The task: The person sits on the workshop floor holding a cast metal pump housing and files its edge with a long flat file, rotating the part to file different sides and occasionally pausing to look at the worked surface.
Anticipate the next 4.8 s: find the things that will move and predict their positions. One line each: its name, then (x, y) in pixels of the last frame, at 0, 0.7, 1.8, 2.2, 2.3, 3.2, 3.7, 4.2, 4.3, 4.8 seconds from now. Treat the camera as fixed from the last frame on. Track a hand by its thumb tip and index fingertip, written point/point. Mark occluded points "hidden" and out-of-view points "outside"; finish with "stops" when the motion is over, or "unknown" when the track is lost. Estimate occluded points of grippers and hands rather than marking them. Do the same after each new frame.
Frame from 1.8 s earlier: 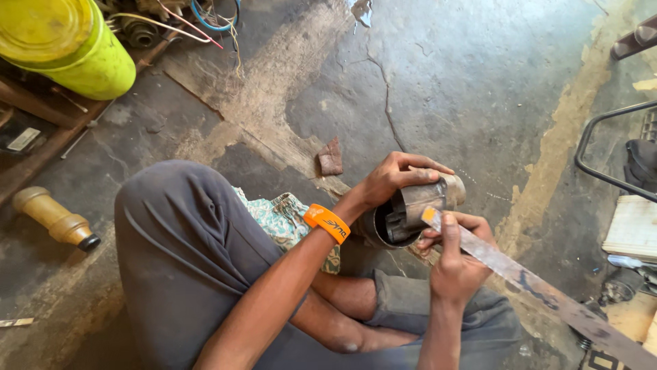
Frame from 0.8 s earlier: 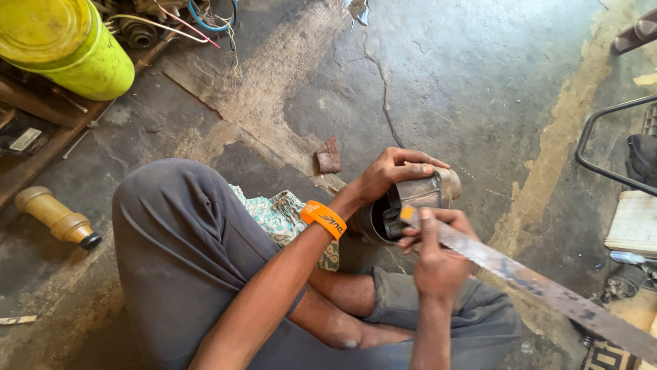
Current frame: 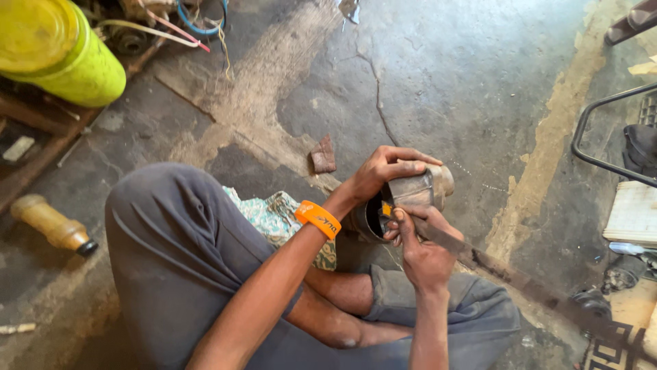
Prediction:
long flat file blade with orange tip: (518, 282) (527, 285) (520, 291) (536, 290) (528, 294) (518, 288) (524, 298) (530, 292) (521, 290) (519, 289)
right hand: (413, 213)/(413, 210) (427, 208)/(426, 206) (432, 215)/(430, 210) (443, 213)/(445, 210) (440, 215)/(440, 211) (428, 216)/(428, 216) (423, 218)/(420, 220) (428, 218)/(428, 218) (424, 221)/(423, 220) (423, 217)/(422, 219)

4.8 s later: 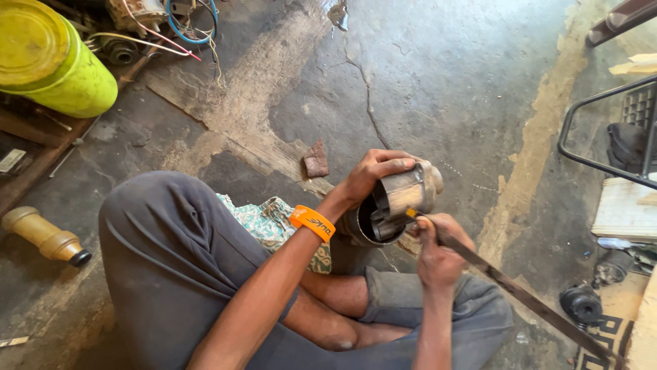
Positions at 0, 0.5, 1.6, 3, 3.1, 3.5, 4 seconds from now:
long flat file blade with orange tip: (510, 286) (495, 285) (524, 289) (509, 290) (518, 291) (509, 294) (511, 289)
left hand: (407, 163)/(420, 167) (407, 165)/(422, 168) (408, 175)/(425, 172) stops
right hand: (415, 218)/(414, 220) (418, 220)/(417, 220) (428, 211)/(421, 219) (418, 212)/(412, 218) (418, 213)/(410, 220) (426, 212)/(421, 216) (426, 215)/(422, 217)

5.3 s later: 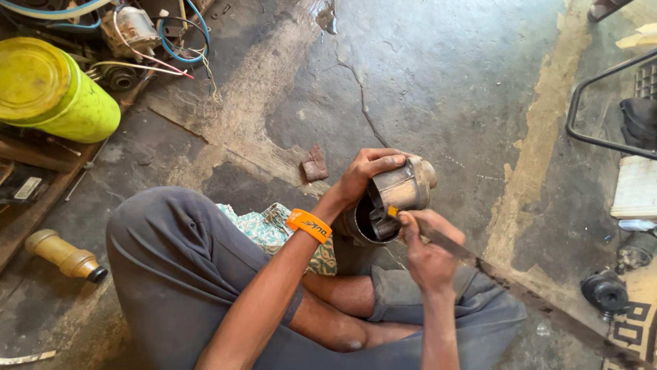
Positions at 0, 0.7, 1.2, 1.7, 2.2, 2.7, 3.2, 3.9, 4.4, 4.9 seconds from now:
cast metal pump housing: (402, 188) (399, 186) (399, 186) (408, 183) (378, 205) (374, 209) (374, 209) (374, 209) (373, 205) (381, 207)
long flat file blade with orange tip: (508, 283) (510, 274) (517, 257) (509, 256) (508, 251) (505, 249) (505, 255) (495, 245) (504, 254) (512, 273)
left hand: (399, 160)/(413, 165) (397, 155)/(410, 162) (392, 146)/(403, 160) (412, 140)/(417, 157) (417, 178)/(373, 172) (384, 158)/(340, 159) (204, 242)/(147, 194) (356, 237)/(355, 156) (365, 225)/(329, 181) (378, 233)/(336, 186)
right hand: (412, 214)/(410, 213) (404, 210)/(404, 209) (473, 213)/(463, 214) (460, 215)/(455, 212) (459, 206)/(452, 207) (454, 204)/(447, 206) (446, 208)/(439, 212) (436, 201)/(427, 205) (457, 210)/(445, 211) (422, 215)/(413, 220)

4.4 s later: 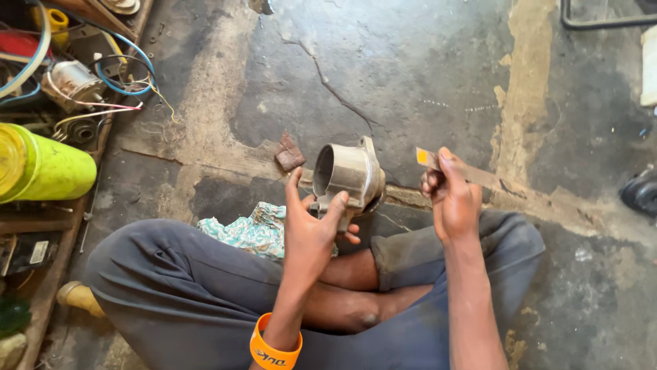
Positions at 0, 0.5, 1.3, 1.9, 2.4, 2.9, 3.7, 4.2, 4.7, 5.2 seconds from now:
cast metal pump housing: (347, 178) (356, 178) (360, 185) (364, 185) (363, 184) (361, 183) (357, 182) (361, 188) stops
long flat file blade with orange tip: (508, 188) (513, 208) (503, 262) (501, 258) (528, 245) (525, 239) (526, 239) (520, 246) (512, 244) (506, 239)
left hand: (346, 200)/(303, 166) (364, 204)/(311, 169) (380, 216)/(332, 177) (378, 215)/(341, 181) (378, 214)/(342, 179) (375, 213)/(341, 177) (374, 213)/(333, 174) (361, 165)/(362, 156) stops
right hand: (446, 156)/(435, 160) (404, 173)/(399, 181) (406, 191)/(404, 192) (410, 190)/(406, 191) (415, 187)/(410, 191) (412, 187)/(407, 192) (410, 185)/(405, 195) (401, 188)/(397, 201) (408, 189)/(401, 202) (403, 193)/(397, 206)

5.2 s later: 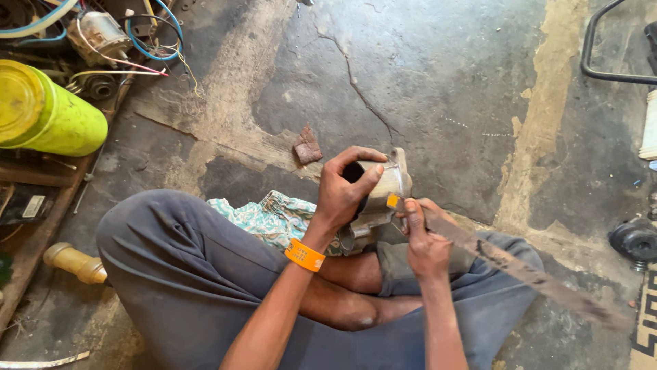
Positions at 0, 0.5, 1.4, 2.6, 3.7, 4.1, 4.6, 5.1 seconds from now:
cast metal pump housing: (377, 193) (376, 193) (381, 197) (371, 195) (370, 208) (376, 213) (383, 215) (390, 214)
long flat file blade with orange tip: (508, 262) (505, 257) (510, 276) (437, 171) (470, 186) (515, 211) (485, 292) (473, 303)
left hand: (381, 169)/(382, 163) (379, 170)/(381, 162) (376, 173)/(379, 163) (384, 198)/(363, 146) (372, 193)/(360, 177) (381, 175)/(382, 159) (395, 183)/(396, 169) (395, 175)/(393, 159)
right hand: (414, 202)/(404, 214) (414, 200)/(403, 215) (415, 205)/(406, 211) (390, 151)/(376, 151) (410, 154)/(400, 159) (453, 181)/(439, 183) (413, 222)/(417, 221) (421, 229)/(421, 229)

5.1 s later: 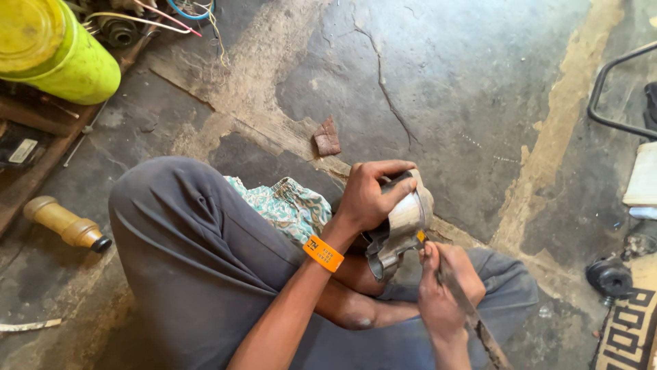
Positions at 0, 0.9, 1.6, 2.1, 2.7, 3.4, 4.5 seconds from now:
long flat file blade with orange tip: (473, 317) (485, 310) (507, 302) (538, 293) (522, 280) (531, 290) (523, 300)
left hand: (413, 181)/(411, 166) (408, 181)/(410, 166) stops
right hand: (431, 238)/(430, 238) (431, 235)/(431, 234) (435, 231)/(431, 229) (436, 225)/(427, 227) (428, 230)/(424, 229) (427, 227)/(421, 231) (433, 226)/(430, 225)

